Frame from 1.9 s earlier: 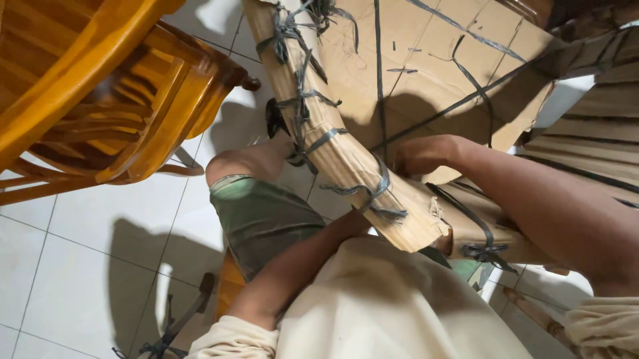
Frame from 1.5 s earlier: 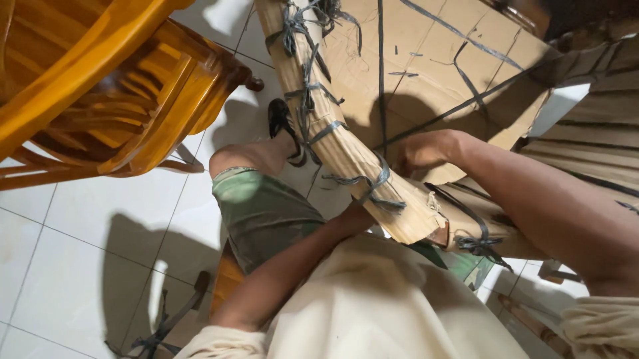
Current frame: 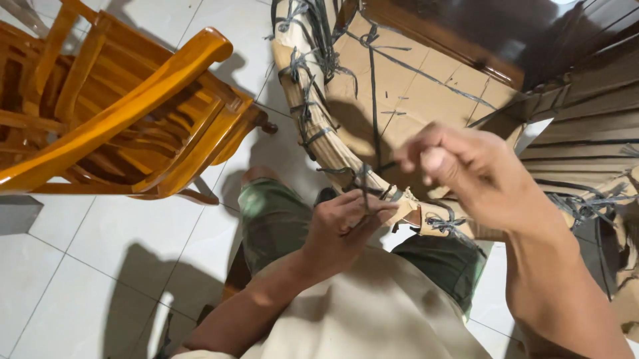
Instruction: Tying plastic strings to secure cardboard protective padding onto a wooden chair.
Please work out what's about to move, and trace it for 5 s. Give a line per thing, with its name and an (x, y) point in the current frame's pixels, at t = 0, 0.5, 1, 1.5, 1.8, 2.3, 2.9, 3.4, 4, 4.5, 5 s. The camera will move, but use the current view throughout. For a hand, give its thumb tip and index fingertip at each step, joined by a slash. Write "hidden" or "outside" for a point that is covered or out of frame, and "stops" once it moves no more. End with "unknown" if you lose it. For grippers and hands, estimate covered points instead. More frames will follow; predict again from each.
short dark plastic string: (363, 199) (371, 194) (397, 195) (397, 196) (385, 189) (374, 196) (380, 205) (395, 192) (393, 190) (393, 176) (385, 172)
left hand: (388, 217)/(393, 212) (371, 202)/(378, 193) (383, 206)/(392, 199) (386, 206)/(391, 204) (377, 193)/(380, 201) (361, 179)/(364, 185) (393, 212)/(380, 221) (391, 210)/(376, 228) (404, 199)/(404, 189) (391, 180)/(395, 187) (373, 165)/(360, 153)
right hand: (420, 172)/(397, 174) (393, 185)/(397, 186) (420, 173)/(420, 176) (428, 180)/(415, 154) (403, 199)/(396, 180) (385, 209)/(389, 208) (386, 204)/(396, 205) (410, 162)/(421, 166) (407, 195)/(407, 192) (405, 173)/(406, 180) (395, 175)/(406, 179)

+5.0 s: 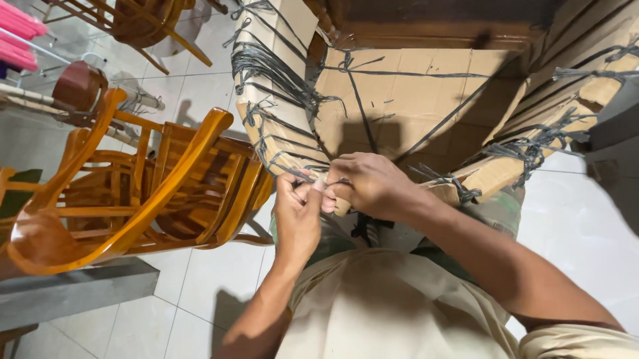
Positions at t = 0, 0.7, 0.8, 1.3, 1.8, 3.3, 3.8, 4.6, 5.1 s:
short dark plastic string: (327, 185) (323, 188) (321, 189) (328, 183) (334, 190) (347, 206) stops
left hand: (318, 183)/(307, 175) (334, 202)/(309, 188) (332, 202)/(309, 188) (332, 205)/(319, 193) (334, 199)/(331, 191) (325, 200)/(321, 202) (235, 64)/(236, 67) (247, 63)/(249, 66) (245, 71)/(253, 59)
right hand: (332, 187)/(346, 187) (328, 189)/(335, 194) (330, 194)/(333, 196) (340, 195)/(341, 193) (339, 186)/(345, 201) (357, 171)/(358, 172) (364, 110)/(373, 109) (369, 107)/(379, 109) (369, 104)/(380, 106)

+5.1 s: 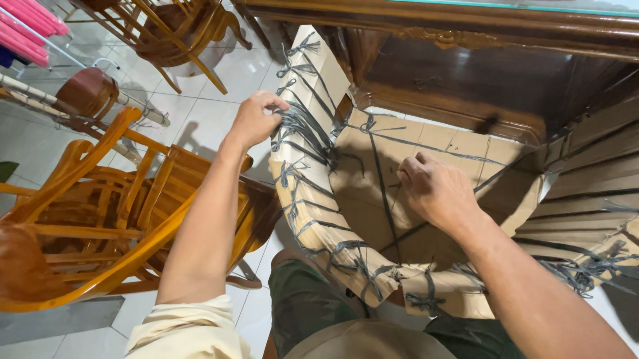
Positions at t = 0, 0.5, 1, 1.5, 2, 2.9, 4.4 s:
long dark plastic string: hidden hidden (296, 85) (371, 143) (375, 114) (388, 113) (356, 183)
left hand: (278, 119)/(287, 109) (294, 119)/(302, 119) (277, 75)/(281, 73) (359, 131)/(371, 127) (265, 129)/(270, 136) (207, 116)/(195, 144) (349, 178)/(345, 189)
right hand: (401, 175)/(410, 177) (403, 173)/(411, 176) (401, 171)/(408, 172) (375, 191)/(383, 137) (508, 96)/(491, 114) (610, 104)/(588, 108) (365, 191)/(366, 198)

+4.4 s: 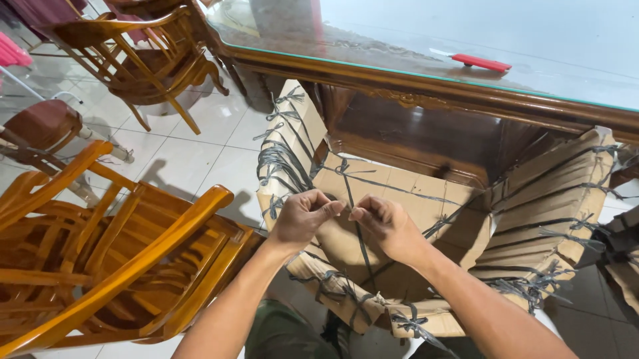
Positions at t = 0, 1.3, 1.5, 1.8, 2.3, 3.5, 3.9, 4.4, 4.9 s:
long dark plastic string: (348, 208) (359, 211) (362, 202) (359, 194) (357, 205) (344, 212) (340, 231) (328, 224) (328, 233)
left hand: (343, 204)/(338, 214) (346, 222)/(361, 226) (346, 218)/(365, 221) (361, 202)/(352, 181) (361, 207)/(359, 204) (328, 217)/(328, 218) (319, 226)/(315, 240) (280, 229)/(282, 233) (294, 247)/(293, 243)
right hand: (356, 215)/(356, 223) (366, 199)/(360, 208) (374, 190)/(367, 199) (373, 187)/(365, 200) (363, 210)/(352, 194) (360, 206)/(365, 221) (365, 222)/(368, 238) (358, 228)/(359, 232) (342, 226)/(346, 230)

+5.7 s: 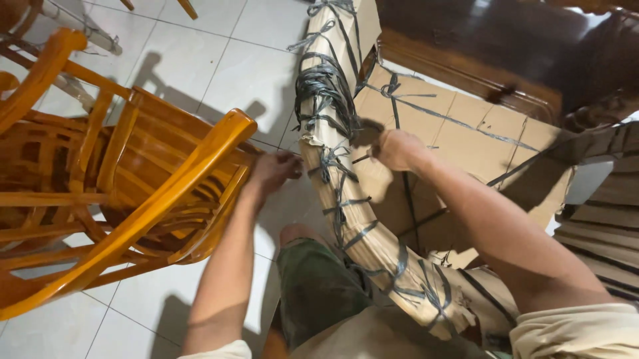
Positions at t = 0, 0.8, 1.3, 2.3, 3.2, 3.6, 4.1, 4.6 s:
long dark plastic string: (355, 160) (322, 102) (302, 81) (308, 88) (294, 103) (288, 110) (297, 104) (291, 106)
left hand: (300, 165)/(303, 169) (307, 112)/(304, 94) (305, 95)/(301, 102) (294, 94)/(293, 102) (291, 94)/(292, 106) (276, 90)/(269, 63) (293, 106)/(287, 112) (274, 120)/(276, 121)
right hand: (377, 158)/(380, 160) (344, 100)/(353, 105) (312, 56)/(303, 62) (335, 50)/(338, 59) (294, 115)/(294, 113) (302, 116)/(291, 119) (307, 111)/(296, 115) (309, 105)/(306, 111)

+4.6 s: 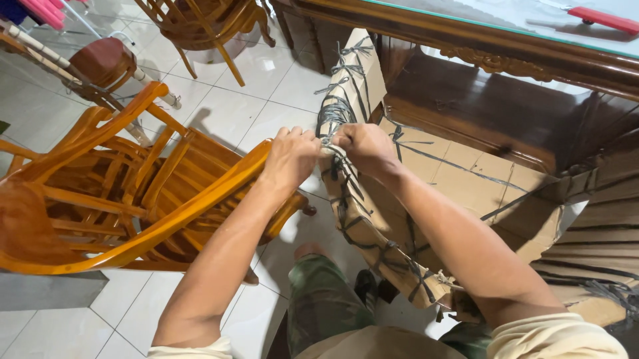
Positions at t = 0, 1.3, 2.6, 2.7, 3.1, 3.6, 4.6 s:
left hand: (312, 152)/(313, 152) (339, 146)/(337, 143) (323, 139)/(315, 121) (324, 143)/(316, 121) (328, 141)/(317, 122) (323, 141)/(320, 120) (325, 148)/(322, 146)
right hand: (340, 141)/(337, 146) (337, 128)/(332, 129) (330, 139)/(328, 142) (331, 139)/(328, 140) (330, 138)/(325, 136) (324, 141)/(325, 144) (328, 142)/(325, 148)

